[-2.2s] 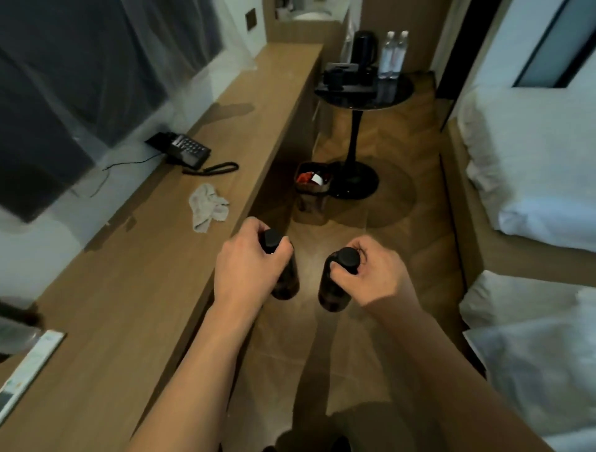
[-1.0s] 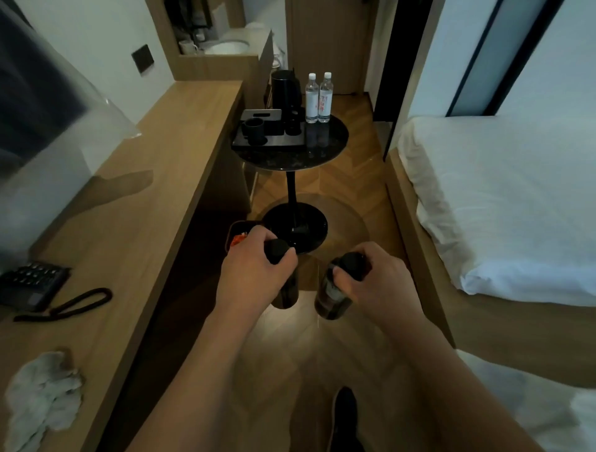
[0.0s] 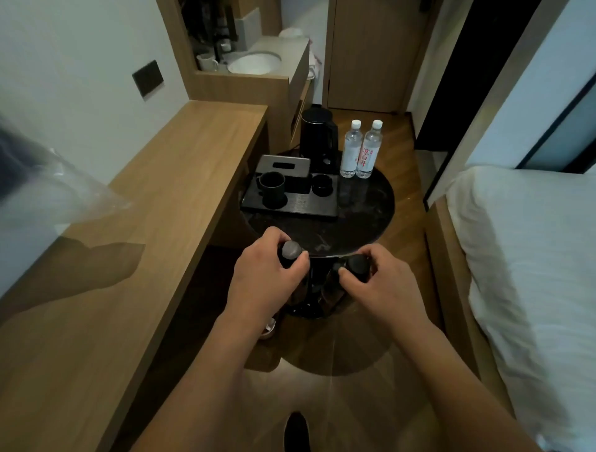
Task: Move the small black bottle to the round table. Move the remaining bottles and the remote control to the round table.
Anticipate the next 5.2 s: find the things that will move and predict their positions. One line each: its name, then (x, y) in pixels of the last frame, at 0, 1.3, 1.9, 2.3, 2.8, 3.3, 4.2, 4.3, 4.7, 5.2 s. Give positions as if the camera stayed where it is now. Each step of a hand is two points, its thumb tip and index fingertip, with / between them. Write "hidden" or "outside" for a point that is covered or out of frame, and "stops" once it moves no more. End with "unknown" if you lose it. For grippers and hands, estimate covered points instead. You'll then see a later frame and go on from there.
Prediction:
small black bottle: (295, 275) (357, 136) (355, 143) (354, 139) hidden hidden hidden hidden hidden hidden
small black bottle: (343, 282) (373, 148) (369, 149) (370, 139) hidden hidden hidden hidden hidden hidden
left hand: (306, 252)/(293, 246) (361, 143)/(353, 138) (357, 153)/(352, 148) (318, 146)/(313, 141) (220, 190)/(208, 186) (114, 405)/(79, 418) unknown
right hand: (339, 270)/(351, 259) (370, 148)/(376, 144) (366, 151)/(373, 145) (335, 150)/(336, 142) (249, 181)/(237, 169) (156, 337)/(117, 333) unknown

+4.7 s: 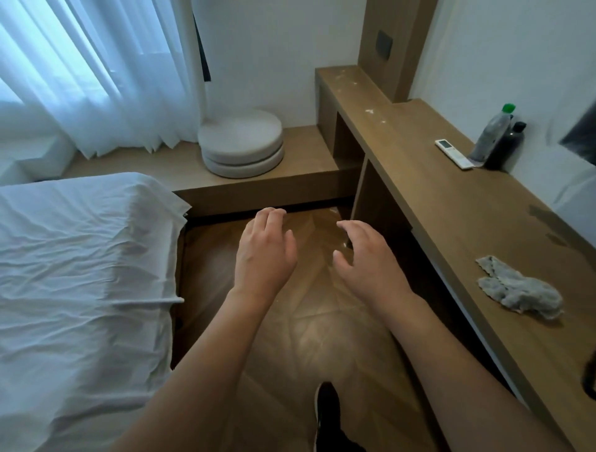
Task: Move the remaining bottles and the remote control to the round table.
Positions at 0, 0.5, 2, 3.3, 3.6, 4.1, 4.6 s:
left hand: (288, 232)/(283, 213) (263, 152)/(256, 140) (239, 53)/(237, 50) (284, 39)/(287, 39) (326, 45)/(332, 43) (379, 63)/(388, 63) (457, 80)/(466, 81)
right hand: (332, 249)/(336, 218) (299, 161)/(300, 139) (257, 60)/(259, 51) (296, 46)/(304, 40) (328, 54)/(341, 49) (381, 75)/(399, 72) (464, 97)/(484, 94)

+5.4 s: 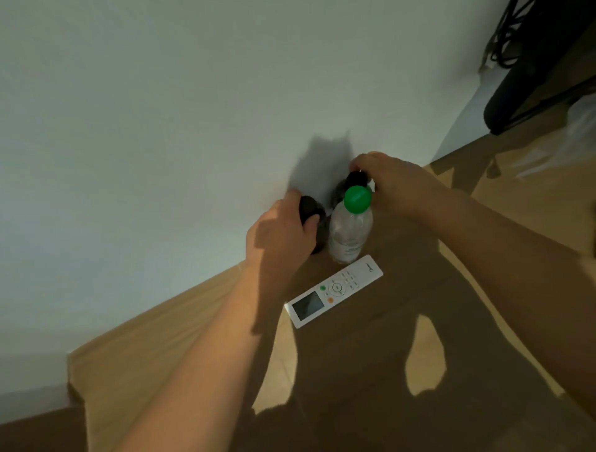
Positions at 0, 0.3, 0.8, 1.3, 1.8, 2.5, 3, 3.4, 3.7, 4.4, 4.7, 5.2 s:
small black bottle: (314, 224) (291, 236) (425, 336) outside hidden hidden hidden outside outside outside outside hidden
small black bottle: (348, 189) (401, 201) outside hidden hidden hidden hidden hidden hidden outside outside outside
left hand: (313, 211)/(298, 203) (291, 227)/(278, 221) (461, 349)/(453, 340) outside unknown
right hand: (359, 195)/(354, 175) (396, 191)/(416, 180) (585, 379)/outside unknown

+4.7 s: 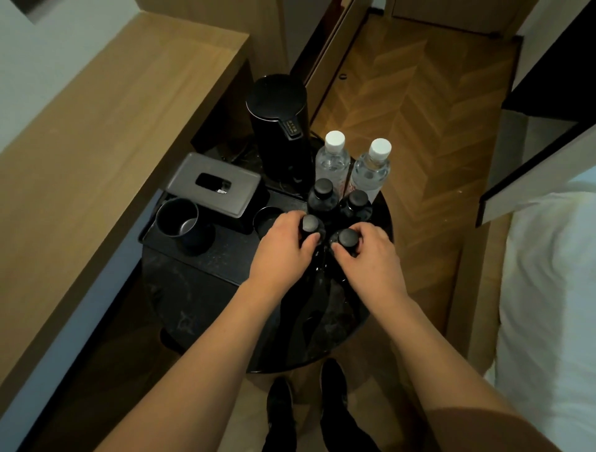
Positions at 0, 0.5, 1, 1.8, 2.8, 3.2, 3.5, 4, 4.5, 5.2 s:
left hand: (316, 235)/(307, 218) (200, 279)/(181, 255) outside unknown
right hand: (333, 244)/(347, 231) (248, 270)/(249, 230) outside unknown

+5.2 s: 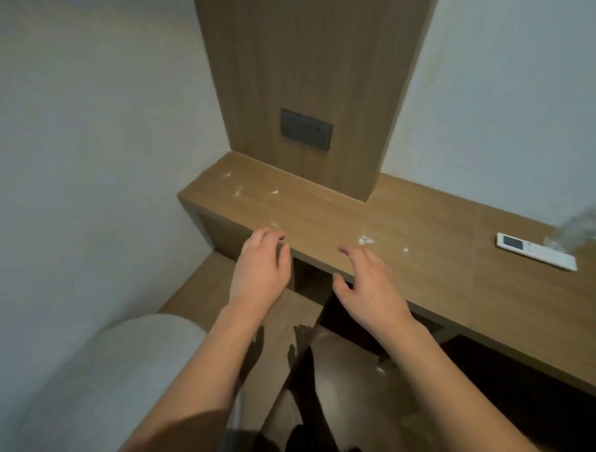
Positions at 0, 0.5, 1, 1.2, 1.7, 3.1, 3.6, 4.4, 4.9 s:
clear bottle with green cap: (573, 232) (573, 232) (573, 232) (573, 232) (573, 232) (516, 191) (577, 216) outside hidden
white remote control: (536, 252) (536, 252) (536, 252) (536, 252) (536, 252) (545, 253) outside outside hidden
left hand: (287, 243)/(283, 230) (465, 265)/(464, 250) (487, 239)/(483, 227) (500, 213)/(495, 206) (535, 174)/(534, 171) (563, 165)/(551, 157) outside outside unknown
right hand: (333, 272)/(338, 241) (503, 312)/(524, 284) (547, 283)/(563, 258) (554, 255)/(569, 235) (557, 226)/(565, 219) (532, 246)/(539, 243) outside outside unknown

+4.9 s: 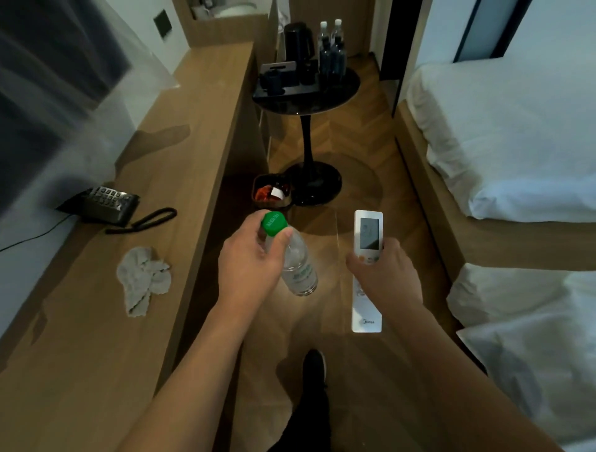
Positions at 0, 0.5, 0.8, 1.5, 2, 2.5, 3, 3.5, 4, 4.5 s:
clear bottle with green cap: (292, 256) (294, 131) (310, 104) (329, 49) (329, 51) (329, 60) stops
white remote control: (368, 271) (351, 149) (355, 115) (364, 68) (352, 68) (347, 73) (346, 75) (331, 80) (323, 89) (322, 93)
left hand: (290, 228)/(279, 215) (294, 98)/(284, 92) (310, 71)/(304, 67) (329, 22)/(324, 20) (333, 28)/(327, 30) (333, 41)/(328, 40) (327, 46)/(319, 42) (311, 77)/(316, 75) (303, 88)/(308, 87) (299, 93)/(304, 91)
right hand: (349, 254)/(374, 241) (337, 136)/(354, 127) (343, 108)/(357, 97) (357, 68)/(362, 56) (347, 69)/(348, 61) (343, 73)/(343, 68) (341, 75)/(337, 71) (328, 84)/(321, 81) (327, 91)/(324, 88) (327, 94)/(324, 91)

